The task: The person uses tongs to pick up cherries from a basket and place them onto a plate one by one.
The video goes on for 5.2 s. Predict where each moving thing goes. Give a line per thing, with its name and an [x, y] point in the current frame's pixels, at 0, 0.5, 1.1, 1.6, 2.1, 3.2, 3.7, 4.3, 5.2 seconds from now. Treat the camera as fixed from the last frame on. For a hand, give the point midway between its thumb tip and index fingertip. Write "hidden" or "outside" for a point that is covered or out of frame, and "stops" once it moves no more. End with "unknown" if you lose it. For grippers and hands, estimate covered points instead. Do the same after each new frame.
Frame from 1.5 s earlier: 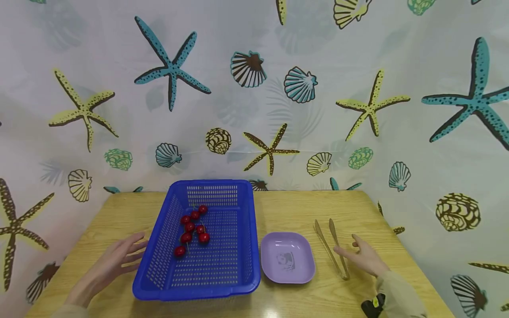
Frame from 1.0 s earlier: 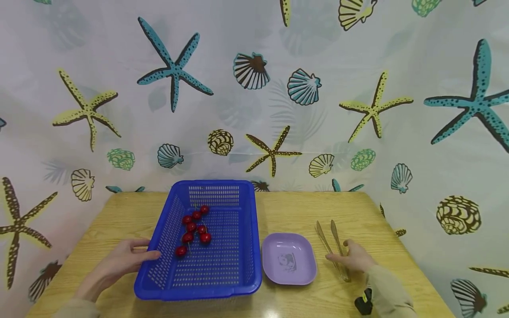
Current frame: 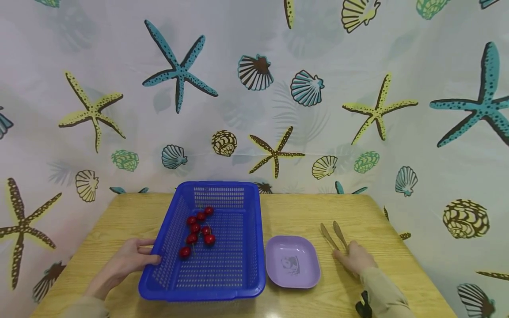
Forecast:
gray perforated tongs: [340, 245] [344, 236] [330, 222] [302, 216] [275, 217] [234, 226] [224, 233] stops
right hand: [338, 249] [341, 234] [327, 221] [302, 216] [278, 217] [240, 229] [231, 233] stops

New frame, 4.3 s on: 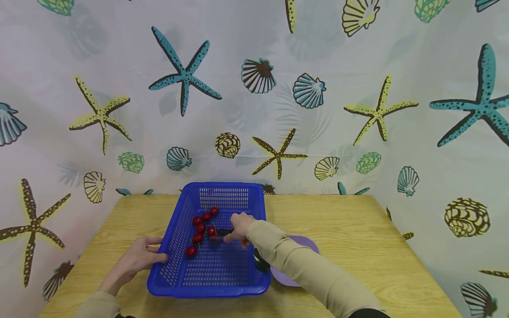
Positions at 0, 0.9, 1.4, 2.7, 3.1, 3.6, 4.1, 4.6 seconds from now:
gray perforated tongs: [226, 235] [229, 233] [236, 231] [284, 225] [301, 229] [305, 242] [303, 246] [301, 247]
red cherry: [215, 239] [218, 235] [221, 230] [264, 220] [281, 224] [286, 240] [284, 245] [281, 248]
right hand: [233, 234] [236, 232] [242, 232] [288, 224] [304, 228] [307, 240] [304, 244] [302, 246]

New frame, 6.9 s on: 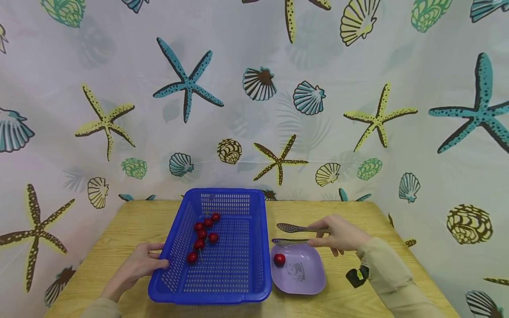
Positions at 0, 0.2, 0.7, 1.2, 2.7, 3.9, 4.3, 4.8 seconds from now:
gray perforated tongs: [303, 235] [299, 233] [287, 230] [272, 228] [234, 227] [224, 230] [224, 229] [229, 227]
right hand: [306, 232] [302, 231] [291, 227] [276, 227] [240, 224] [232, 225] [234, 226] [237, 224]

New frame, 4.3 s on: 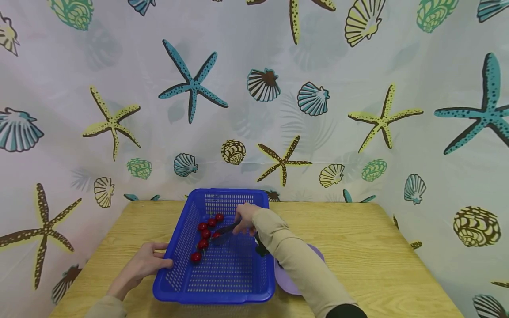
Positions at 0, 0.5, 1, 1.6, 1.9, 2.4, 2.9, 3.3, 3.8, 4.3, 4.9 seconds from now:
gray perforated tongs: [228, 230] [233, 227] [241, 224] [259, 225] [270, 226] [290, 231] [311, 240] [320, 252] [317, 259] stops
red cherry: [216, 235] [219, 231] [225, 225] [240, 224] [249, 223] [269, 224] [291, 233] [300, 245] [299, 252] [298, 254] [297, 257]
right hand: [238, 227] [241, 225] [248, 220] [264, 224] [272, 226] [293, 229] [313, 239] [320, 250] [317, 258] stops

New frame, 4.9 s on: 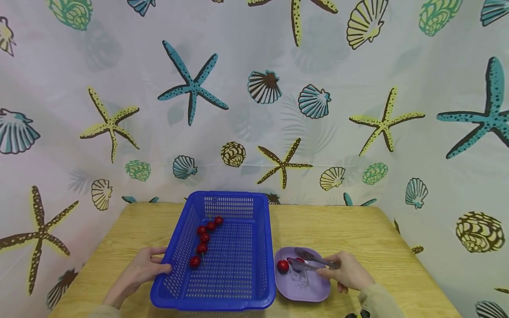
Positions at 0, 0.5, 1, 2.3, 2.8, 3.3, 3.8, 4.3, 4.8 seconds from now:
gray perforated tongs: [316, 263] [317, 256] [317, 254] [286, 238] [271, 234] [254, 230] [239, 229] [225, 235] [217, 240]
right hand: [315, 263] [316, 255] [317, 252] [288, 237] [272, 233] [257, 231] [243, 227] [233, 233] [226, 239]

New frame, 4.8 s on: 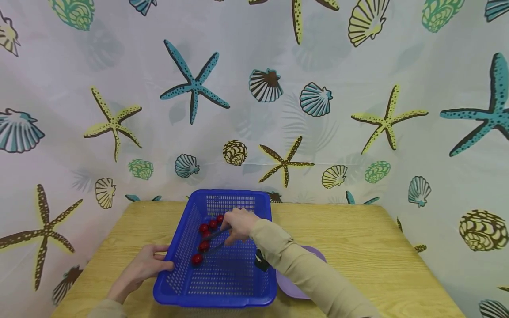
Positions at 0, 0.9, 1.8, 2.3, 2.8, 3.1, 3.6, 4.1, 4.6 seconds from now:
gray perforated tongs: [219, 238] [209, 245] [213, 241] [226, 234] [251, 226] [267, 222] [294, 227] [319, 240] [331, 250]
red cherry: [197, 259] [196, 258] [198, 250] [209, 238] [230, 224] [245, 217] [272, 219] [297, 233] [309, 246]
right hand: [228, 237] [219, 243] [222, 239] [234, 232] [258, 225] [271, 223] [298, 226] [322, 238] [333, 247]

